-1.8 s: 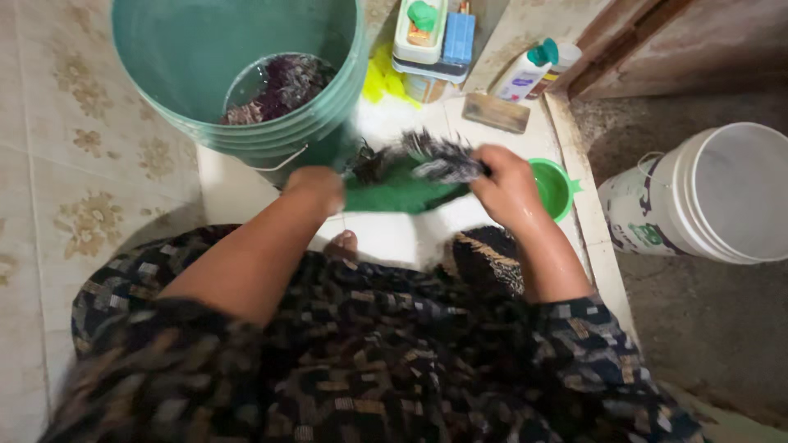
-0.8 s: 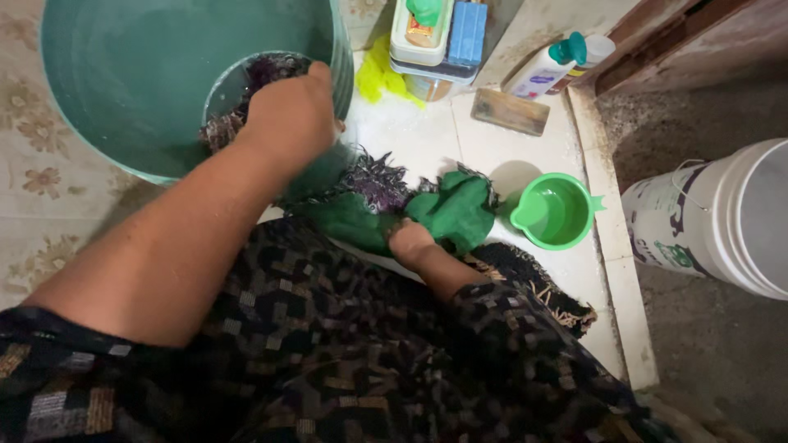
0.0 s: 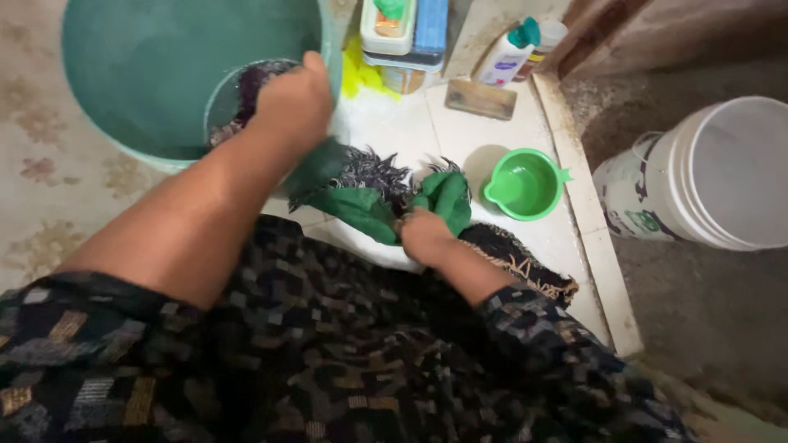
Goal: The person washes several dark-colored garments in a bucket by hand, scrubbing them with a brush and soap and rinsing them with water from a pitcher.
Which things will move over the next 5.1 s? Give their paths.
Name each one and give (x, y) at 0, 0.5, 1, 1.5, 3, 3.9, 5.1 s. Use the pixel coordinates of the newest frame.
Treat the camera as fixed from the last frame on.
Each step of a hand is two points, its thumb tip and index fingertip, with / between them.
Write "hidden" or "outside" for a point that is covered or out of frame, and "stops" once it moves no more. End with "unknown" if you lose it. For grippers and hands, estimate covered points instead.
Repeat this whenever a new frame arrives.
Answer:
green cloth with shaggy purple-grey side: (388, 199) (417, 191) (433, 196) (414, 209) (419, 187) (407, 177) (437, 174)
green plastic pitcher: (526, 183) (526, 183) (538, 180) (542, 223) (501, 264) (506, 239) (565, 162)
left hand: (317, 100)/(311, 81) (310, 112)/(308, 92) (373, 141)/(361, 91) (424, 233)/(427, 221) (429, 237)/(439, 215) (433, 223)/(432, 207) (439, 148)/(430, 160)
right hand: (409, 241)/(401, 235) (448, 216)/(446, 193) (493, 218)/(517, 183) (552, 231)/(557, 224) (492, 272)/(496, 270) (475, 261)/(478, 251) (445, 162)/(445, 159)

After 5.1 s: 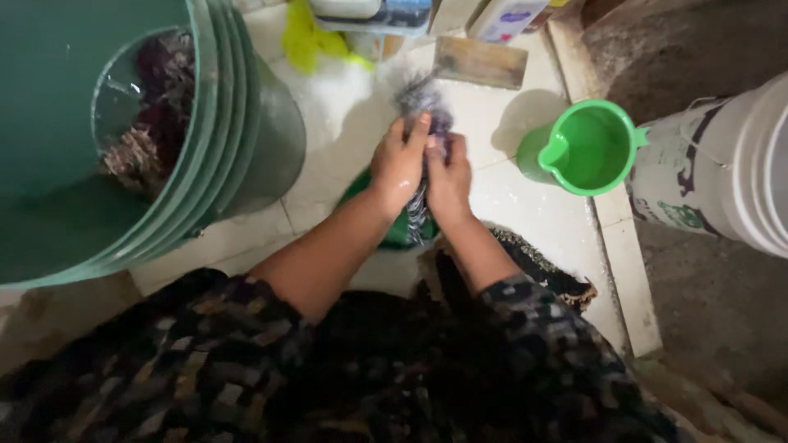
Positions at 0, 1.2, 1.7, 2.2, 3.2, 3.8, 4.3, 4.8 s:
green cloth with shaggy purple-grey side: (412, 166) (394, 190) (396, 219) (401, 207) (423, 211) hidden outside (57, 87)
left hand: (416, 129)/(407, 139) (386, 165)/(359, 148) (395, 259)/(387, 213) (405, 208)/(395, 186) (445, 212)/(424, 167) unknown
right hand: (423, 149)/(425, 139) (423, 183)/(455, 143) (385, 269)/(405, 214) (401, 245)/(416, 194) (407, 233)/(463, 168) unknown

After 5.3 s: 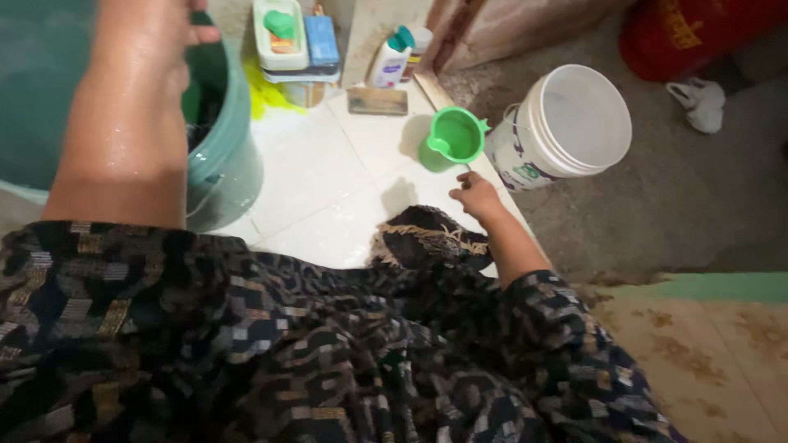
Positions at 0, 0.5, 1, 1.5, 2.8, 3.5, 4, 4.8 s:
green plastic pitcher: (453, 138) (453, 138) (453, 138) (453, 138) (456, 134) (261, 44) (253, 171) (272, 149)
black knitted cloth with tan fringe: (428, 240) (421, 240) (419, 239) (409, 242) (423, 231) stops
large teal bucket: (135, 117) (135, 117) (135, 117) (135, 117) (135, 117) (175, 110) (203, 157) (114, 139)
left hand: outside (318, 53)/(299, 27) (307, 47)/(287, 22) (304, 43)/(284, 19) outside (82, 112)/(47, 60) (151, 124)/(128, 66) (171, 133)/(131, 65)
right hand: (450, 194)/(459, 180) (450, 242)/(448, 225) (454, 227)/(455, 224) (429, 213)/(427, 216) (450, 158)/(457, 152) (307, 105)/(304, 77) (255, 232)/(248, 222) (285, 207)/(276, 194)

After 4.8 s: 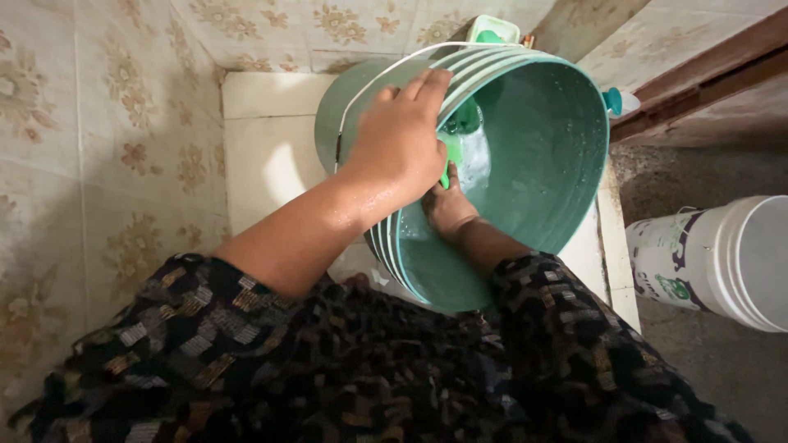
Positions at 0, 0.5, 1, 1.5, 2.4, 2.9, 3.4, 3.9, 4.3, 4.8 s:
green plastic pitcher: (449, 158) (441, 167) (694, 151) (724, 343) (732, 399) (712, 425) (690, 340) (715, 328) (725, 328) (755, 415)
black knitted cloth with tan fringe: (544, 296) (544, 296) (544, 296) (544, 296) (544, 293) (496, 252) (475, 244) (505, 217) (505, 218) (626, 202)
large teal bucket: (468, 175) (486, 169) (386, 110) (485, 155) stops
left hand: (434, 141)/(444, 72) (404, 81)/(404, 37) (273, 67)/(270, 68) (524, 262)/(530, 248) (592, 263)/(590, 258) (564, 229)/(547, 210) (533, 214)/(520, 202) (593, 175)/(575, 162) (596, 181)/(572, 158) outside
right hand: (432, 214)/(428, 197) (454, 201)/(448, 193) (631, 190)/(661, 189) (697, 381)/(697, 366) (683, 417)/(693, 408) (664, 396)/(667, 374) (618, 339)/(633, 325) (651, 318)/(660, 301) (666, 342)/(676, 328) (696, 412)/(706, 390)

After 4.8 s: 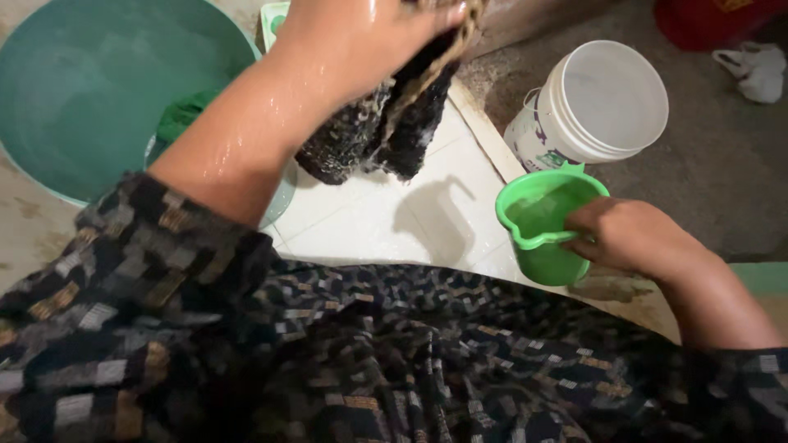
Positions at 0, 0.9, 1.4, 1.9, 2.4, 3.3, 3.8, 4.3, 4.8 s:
green plastic pitcher: (550, 224) (466, 213) (481, 209) (496, 161) (481, 146) stops
black knitted cloth with tan fringe: (384, 105) (365, 182) (375, 186) (392, 198) (373, 181) (432, 110) (389, 116) (389, 120) (413, 132)
left hand: (452, 27)/(437, 6) (366, 215)/(401, 192) (415, 200)/(423, 182) (377, 197)/(372, 181) (384, 203)/(376, 193) (409, 52)/(403, 28) (321, 92)/(335, 93) (342, 80)/(347, 73) (433, 103)/(422, 63)
right hand: (566, 252)/(568, 229) (496, 239)/(493, 238) (487, 228)/(490, 227) (496, 195)/(496, 191) (443, 213)/(441, 181) (459, 111)/(458, 78) (435, 107)/(422, 103) (481, 94)/(441, 88) (427, 98)/(410, 85)

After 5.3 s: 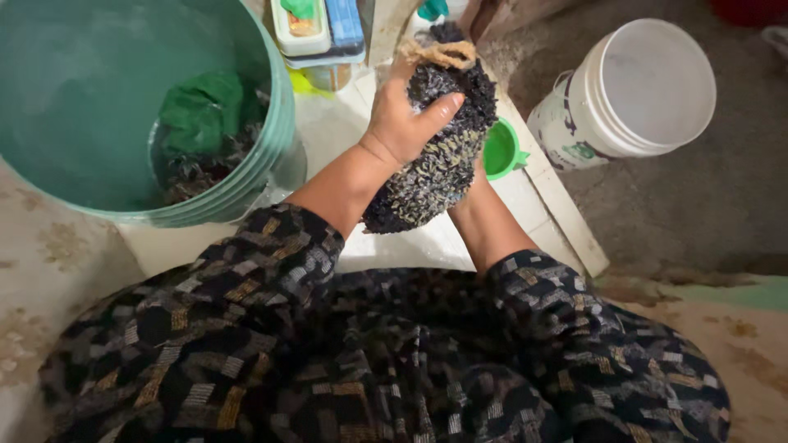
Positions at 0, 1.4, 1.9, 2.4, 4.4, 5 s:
black knitted cloth with tan fringe: (437, 138) (77, 155) (77, 155) (77, 155) (113, 123) (201, 120)
large teal bucket: (148, 105) (148, 105) (192, 67) (199, 78) (218, 85) (218, 85)
left hand: (457, 101)/(445, 62) (245, 13)/(233, 18) (237, 83)/(215, 76) (188, 137)/(165, 111) (231, 59)/(204, 31) (228, 40)/(227, 35)
right hand: (455, 92)/(433, 85) (325, 4)/(319, 9) (283, 64)/(280, 39) (284, 131)/(250, 91) unknown

